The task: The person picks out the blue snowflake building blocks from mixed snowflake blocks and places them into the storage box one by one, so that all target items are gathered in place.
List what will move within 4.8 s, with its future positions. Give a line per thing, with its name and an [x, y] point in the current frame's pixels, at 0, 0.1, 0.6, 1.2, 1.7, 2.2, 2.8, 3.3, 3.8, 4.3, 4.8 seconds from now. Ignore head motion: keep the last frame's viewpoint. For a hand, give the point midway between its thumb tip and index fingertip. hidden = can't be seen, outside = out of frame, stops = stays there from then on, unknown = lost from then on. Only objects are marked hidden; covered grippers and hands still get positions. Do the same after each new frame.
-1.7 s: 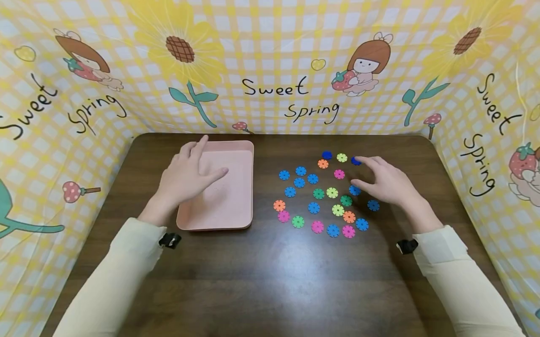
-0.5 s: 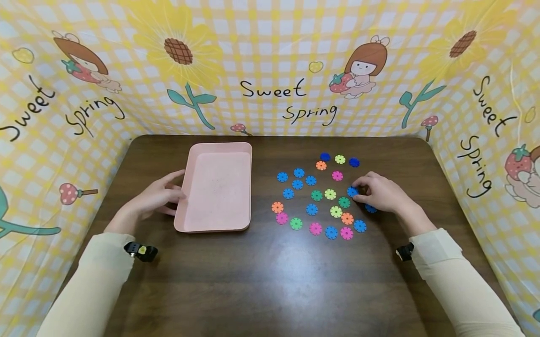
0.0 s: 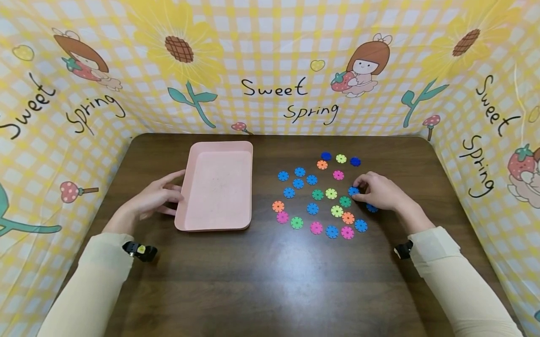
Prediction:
blue snowflake block: [354, 192] [354, 191] [355, 192] [344, 185] [314, 184] [275, 185] [228, 197] [215, 207] [210, 211] stops
right hand: [344, 192] [344, 192] [347, 190] [336, 183] [307, 181] [268, 182] [222, 193] [208, 203] [207, 205] [220, 195] [255, 187]

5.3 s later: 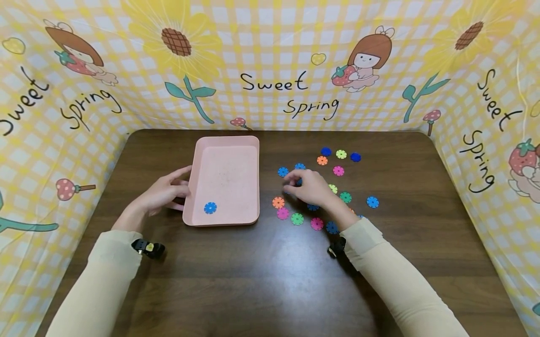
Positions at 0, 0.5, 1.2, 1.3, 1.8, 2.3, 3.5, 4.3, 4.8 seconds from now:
blue snowflake block: [289, 189] [289, 189] [289, 188] [289, 189] [281, 186] [258, 182] [212, 194] stops
right hand: [275, 184] [278, 188] [280, 189] [280, 188] [273, 183] [251, 180] [205, 192] [220, 175] [250, 164]

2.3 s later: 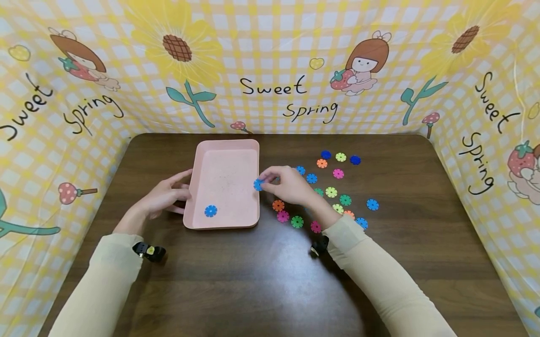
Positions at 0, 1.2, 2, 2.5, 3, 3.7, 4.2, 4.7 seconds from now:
blue snowflake block: [258, 184] [212, 197] stops
right hand: [251, 183] [205, 195] [220, 178] [250, 167] [268, 168] [273, 175] stops

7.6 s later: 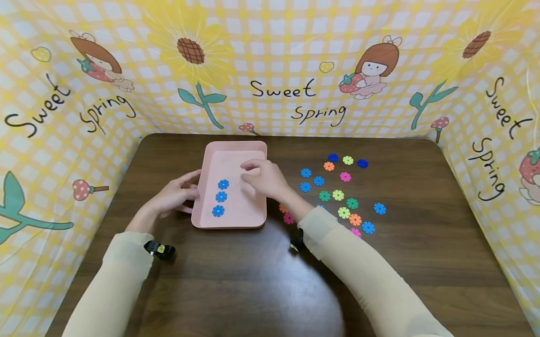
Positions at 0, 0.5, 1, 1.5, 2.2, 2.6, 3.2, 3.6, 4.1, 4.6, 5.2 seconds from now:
blue snowflake block: [305, 172] [305, 172] [305, 172] [305, 172] [307, 172] [307, 170] [284, 168] [267, 169] [244, 171] [231, 171] [226, 171]
right hand: [234, 170] [267, 165] [288, 166] [295, 169] [296, 173] [293, 170] [274, 166] [258, 166] [237, 168] [224, 169] [217, 170]

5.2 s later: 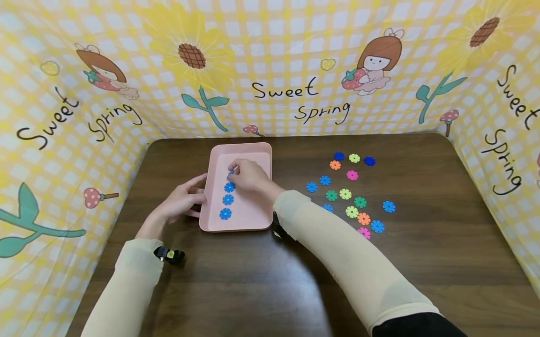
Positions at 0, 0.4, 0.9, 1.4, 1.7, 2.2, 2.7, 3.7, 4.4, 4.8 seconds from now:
blue snowflake block: [312, 187] [312, 187] [312, 187] [312, 187] [312, 187] [312, 186] [311, 187] [303, 181] [269, 168] [252, 165]
right hand: [222, 173] [229, 167] [260, 166] [288, 172] [296, 179] [300, 185] [301, 188] [294, 178] [261, 167] [244, 164]

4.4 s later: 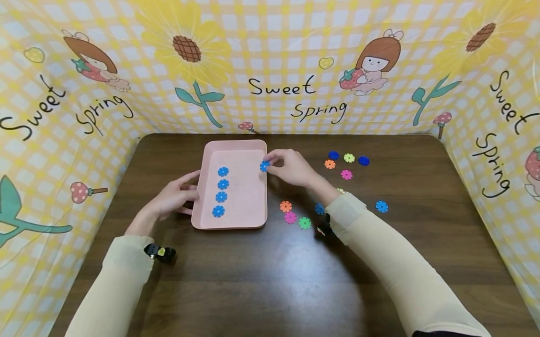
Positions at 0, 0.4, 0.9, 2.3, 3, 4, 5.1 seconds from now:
pink storage tray: [231, 184] [231, 184] [232, 184] [231, 184] [231, 184] [240, 183] [244, 183]
blue snowflake block: [265, 166] [247, 162] [234, 160] stops
left hand: [194, 182] [194, 182] [193, 182] [194, 182] [194, 181] [203, 180] [206, 179]
right hand: [256, 164] [239, 161] [227, 159] [238, 153] [321, 164] [373, 204] [367, 200]

